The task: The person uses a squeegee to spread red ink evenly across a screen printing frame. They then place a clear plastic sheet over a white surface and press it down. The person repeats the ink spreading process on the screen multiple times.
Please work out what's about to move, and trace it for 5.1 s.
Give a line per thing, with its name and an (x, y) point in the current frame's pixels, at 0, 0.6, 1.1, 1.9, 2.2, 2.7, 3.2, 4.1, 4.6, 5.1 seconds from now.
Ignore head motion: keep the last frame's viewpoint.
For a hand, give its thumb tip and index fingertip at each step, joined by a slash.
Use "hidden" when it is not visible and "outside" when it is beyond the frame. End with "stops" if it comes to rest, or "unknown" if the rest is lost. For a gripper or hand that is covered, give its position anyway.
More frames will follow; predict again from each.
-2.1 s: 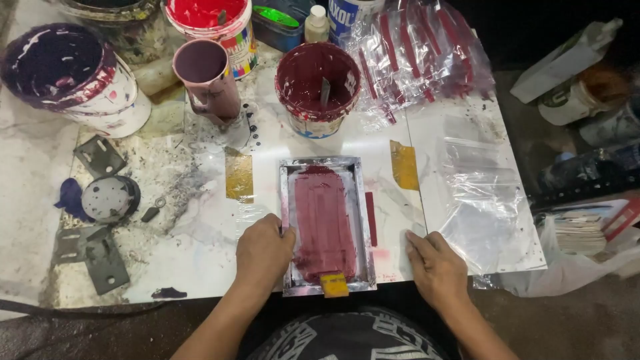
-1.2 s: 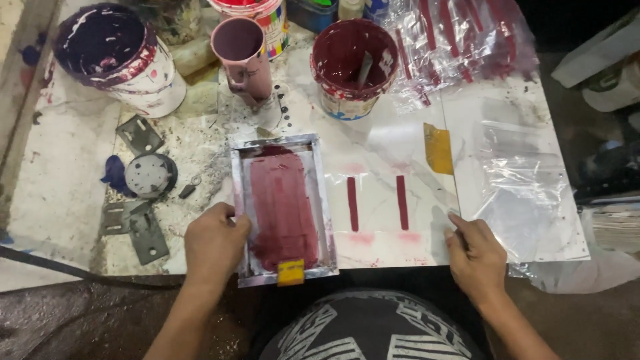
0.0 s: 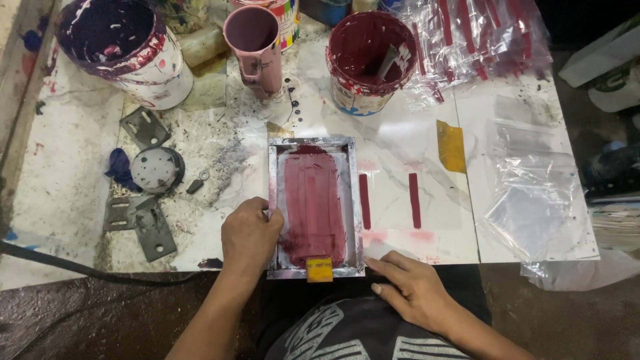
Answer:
small yellow squeegee: (319, 270) (319, 270) (319, 270) (319, 270) (319, 270) (319, 270) (319, 270) (319, 270) (314, 262) (312, 151)
left hand: (274, 211)/(269, 214) (278, 208)/(273, 209) (279, 207)/(271, 207) (279, 209)/(273, 213) (278, 209)/(273, 212) (279, 209)/(272, 209) (278, 210)/(274, 211) (280, 209)/(272, 210) (292, 250)/(276, 205) (303, 273)/(280, 211)
right hand: (375, 285)/(366, 257) (374, 284)/(365, 254) (373, 282)/(366, 252) (373, 283)/(366, 254) (374, 282)/(367, 254) (374, 282)/(366, 253) (374, 283)/(367, 254) (375, 280)/(367, 253) (316, 267)/(318, 259) (313, 152)/(311, 150)

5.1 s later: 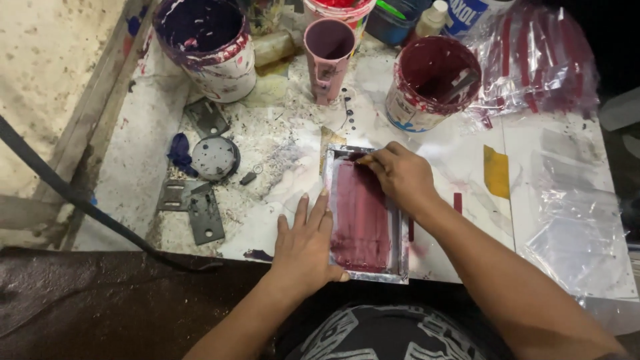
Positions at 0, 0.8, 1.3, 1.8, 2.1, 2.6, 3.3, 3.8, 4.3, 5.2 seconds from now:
small yellow squeegee: (366, 160) (368, 261) (360, 167) (363, 165) (369, 156) (359, 241) (351, 163) (365, 172) (368, 263) (361, 161)
right hand: (368, 161)/(365, 159) (371, 268)/(373, 271) (361, 167)/(367, 170) (368, 168)/(371, 166) (371, 156)/(373, 155) (367, 245)/(370, 247) (353, 164)/(359, 165) (366, 175)/(368, 173) (370, 264)/(373, 268) (367, 165)/(367, 164)

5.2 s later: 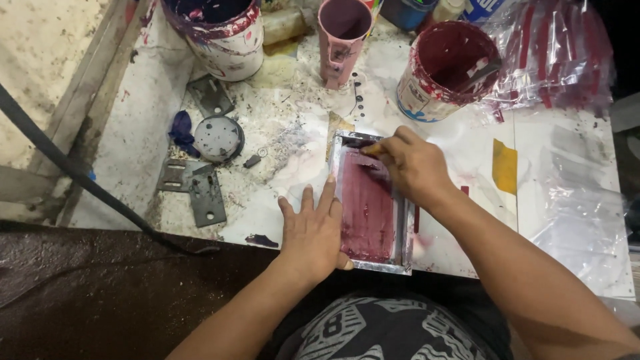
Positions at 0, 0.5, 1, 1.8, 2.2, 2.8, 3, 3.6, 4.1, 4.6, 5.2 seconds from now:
small yellow squeegee: (371, 149) (371, 164) (371, 160) (368, 155) (372, 245) (371, 151) (374, 155) (370, 149) (361, 252) (379, 150) (373, 150)
right hand: (377, 153)/(377, 152) (375, 165)/(376, 164) (376, 165)/(378, 162) (373, 161)/(376, 156) (378, 250)/(384, 247) (378, 154)/(379, 154) (377, 156)/(379, 155) (376, 150)/(378, 150) (374, 259)/(369, 254) (382, 156)/(385, 149) (373, 150)/(377, 151)

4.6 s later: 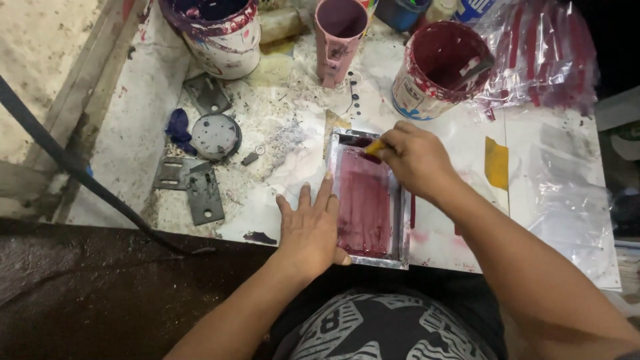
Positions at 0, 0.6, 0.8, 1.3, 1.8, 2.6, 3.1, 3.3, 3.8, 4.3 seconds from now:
small yellow squeegee: (375, 147) (369, 147) (369, 140) (367, 240) (368, 148) (370, 149) (371, 153) (366, 157) (360, 250) (374, 146)
right hand: (378, 152)/(381, 146) (369, 147)/(373, 148) (371, 142)/(373, 141) (375, 242)/(377, 240) (373, 152)/(373, 148) (375, 151)/(377, 150) (376, 154)/(376, 153) (372, 158)/(375, 158) (374, 257)/(373, 255) (379, 150)/(381, 146)

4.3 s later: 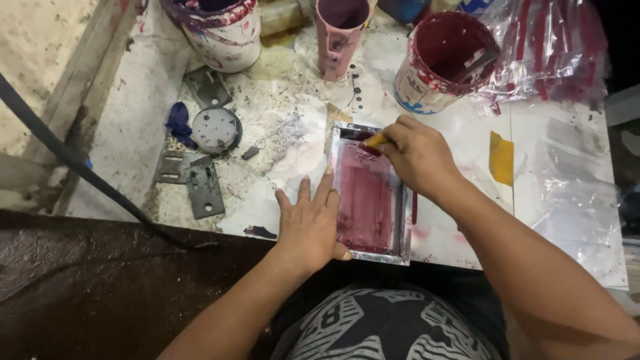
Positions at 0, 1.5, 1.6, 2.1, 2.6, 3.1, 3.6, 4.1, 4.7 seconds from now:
small yellow squeegee: (375, 141) (362, 246) (363, 250) stops
left hand: (346, 259)/(332, 199) (352, 256)/(334, 191) (353, 243)/(333, 190) (341, 206)/(329, 180) (340, 186)/(316, 180) (340, 190)/(320, 192) stops
right hand: (380, 145)/(382, 141) (372, 256)/(371, 256) (369, 254)/(375, 259) (413, 275)/(413, 250) (493, 247)/(496, 230) stops

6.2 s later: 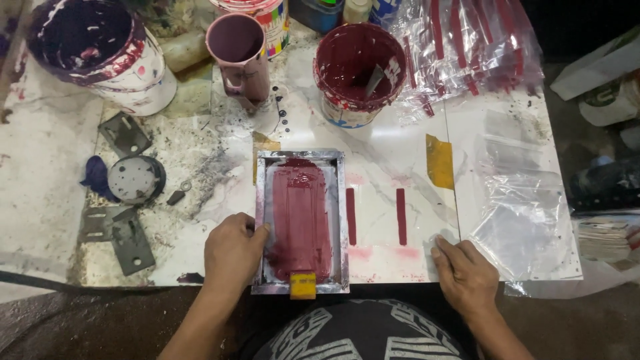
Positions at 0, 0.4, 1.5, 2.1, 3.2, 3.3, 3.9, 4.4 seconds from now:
metal screen printing frame with red ink: (301, 220) (299, 220) (159, 197) (188, 186) (177, 184) stops
small yellow squeegee: (303, 286) (292, 291) (157, 271) (176, 254) (168, 245) stops
left hand: (264, 226)/(254, 236) (259, 226)/(253, 234) (102, 209)/(100, 224) (132, 191)/(135, 200) (274, 235)/(253, 225) (273, 238)/(257, 237) (269, 227)/(262, 234) (266, 226)/(266, 239)
right hand: (435, 250)/(438, 239) (436, 249)/(437, 240) (439, 247)/(444, 235) (440, 247)/(445, 232) (443, 249)/(448, 234) (444, 248)/(450, 232) (445, 225)/(447, 213) (444, 220)/(447, 220)

